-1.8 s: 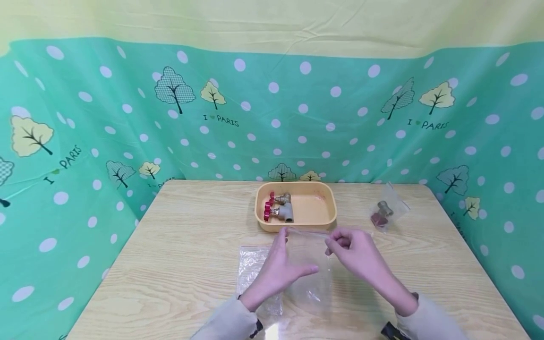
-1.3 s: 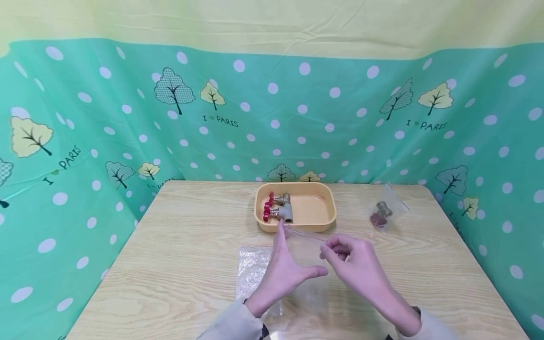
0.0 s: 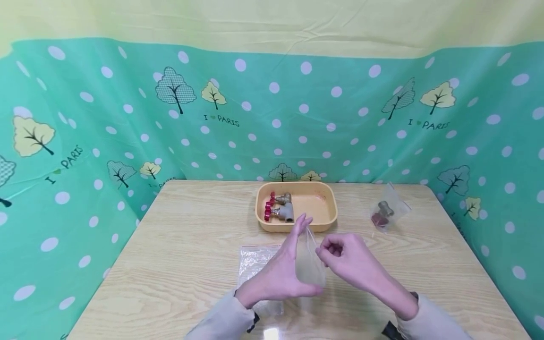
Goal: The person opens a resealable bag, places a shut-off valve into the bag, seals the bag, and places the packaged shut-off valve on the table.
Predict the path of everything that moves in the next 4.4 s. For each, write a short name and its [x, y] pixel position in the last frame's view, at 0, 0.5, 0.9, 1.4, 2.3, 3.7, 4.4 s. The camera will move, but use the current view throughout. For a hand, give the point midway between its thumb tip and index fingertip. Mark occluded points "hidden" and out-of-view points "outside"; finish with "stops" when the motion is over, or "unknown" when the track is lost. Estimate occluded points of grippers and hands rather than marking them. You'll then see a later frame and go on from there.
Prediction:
clear resealable plastic bag: [310, 263] [312, 264] [310, 264] [314, 263] [311, 253] [306, 257] [303, 252]
left hand: [312, 253] [310, 248] [297, 255] [316, 251] [318, 249] [315, 251] [310, 250]
right hand: [317, 256] [317, 252] [326, 252] [323, 250] [310, 256] [306, 253] [326, 270]

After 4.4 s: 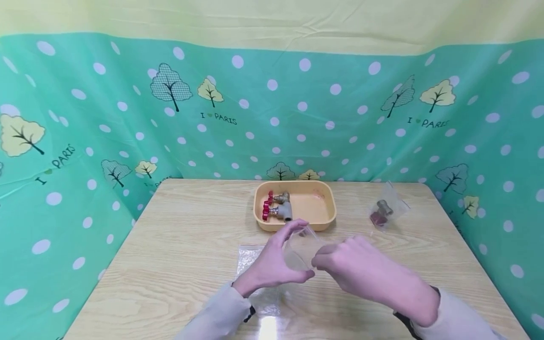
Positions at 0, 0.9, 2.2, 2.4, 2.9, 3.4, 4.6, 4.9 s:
left hand: [309, 250] [306, 263] [310, 250] [309, 249] [308, 248] [307, 248] [307, 252] [306, 253]
right hand: [325, 271] [321, 261] [316, 264] [311, 260] [322, 210] [307, 184] [290, 202] [285, 214]

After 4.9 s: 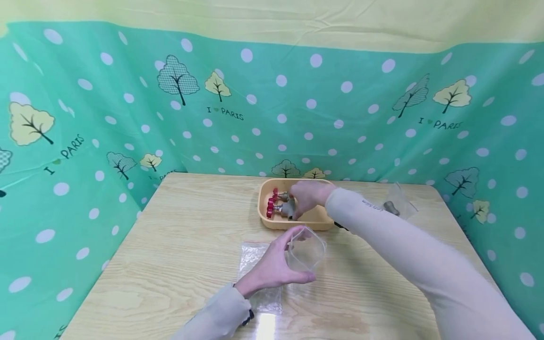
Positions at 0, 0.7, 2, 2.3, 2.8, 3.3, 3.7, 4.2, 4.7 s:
gray shut-off valve with red handwheel: [283, 210] [282, 210] [298, 211] [299, 212] [300, 214] [298, 214] [294, 213] [291, 208] [292, 208]
right hand: [290, 213] [290, 217] [305, 212] [307, 215] [309, 214] [304, 215] [303, 215] [298, 210] [295, 208]

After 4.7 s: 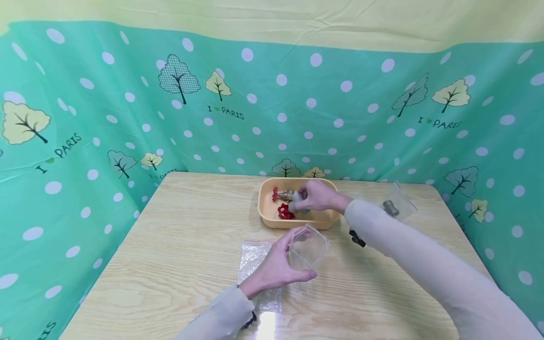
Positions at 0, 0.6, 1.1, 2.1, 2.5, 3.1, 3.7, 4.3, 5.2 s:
gray shut-off valve with red handwheel: [292, 206] [303, 193] [316, 183] [322, 213] [320, 223] [318, 228] [315, 232] [314, 234] [313, 236]
left hand: [312, 252] [314, 250] [315, 247] [317, 242] stops
right hand: [295, 206] [305, 192] [324, 182] [328, 210] [325, 219] [319, 224] [318, 227] [316, 231] [315, 236]

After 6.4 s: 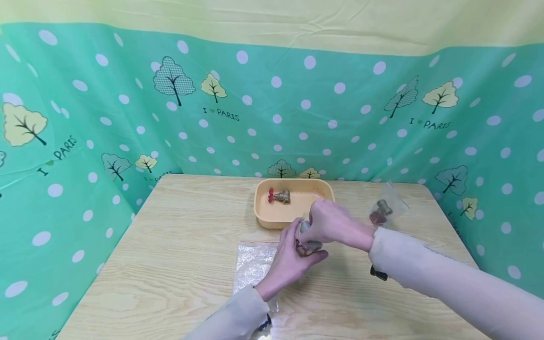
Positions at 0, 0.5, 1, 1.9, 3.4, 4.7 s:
gray shut-off valve with red handwheel: [308, 240] [307, 241] [306, 244] [307, 243] [309, 247] [309, 258]
left hand: [310, 235] [313, 233] [308, 240] [312, 235] [316, 238] [295, 241]
right hand: [309, 236] [309, 237] [310, 239] [309, 238] [313, 243] [328, 247]

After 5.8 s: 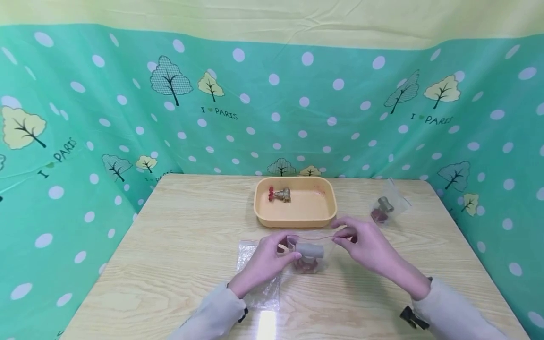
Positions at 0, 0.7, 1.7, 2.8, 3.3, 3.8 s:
left hand: [298, 248] [287, 241] stops
right hand: [330, 238] [334, 242] [333, 244] [288, 240] stops

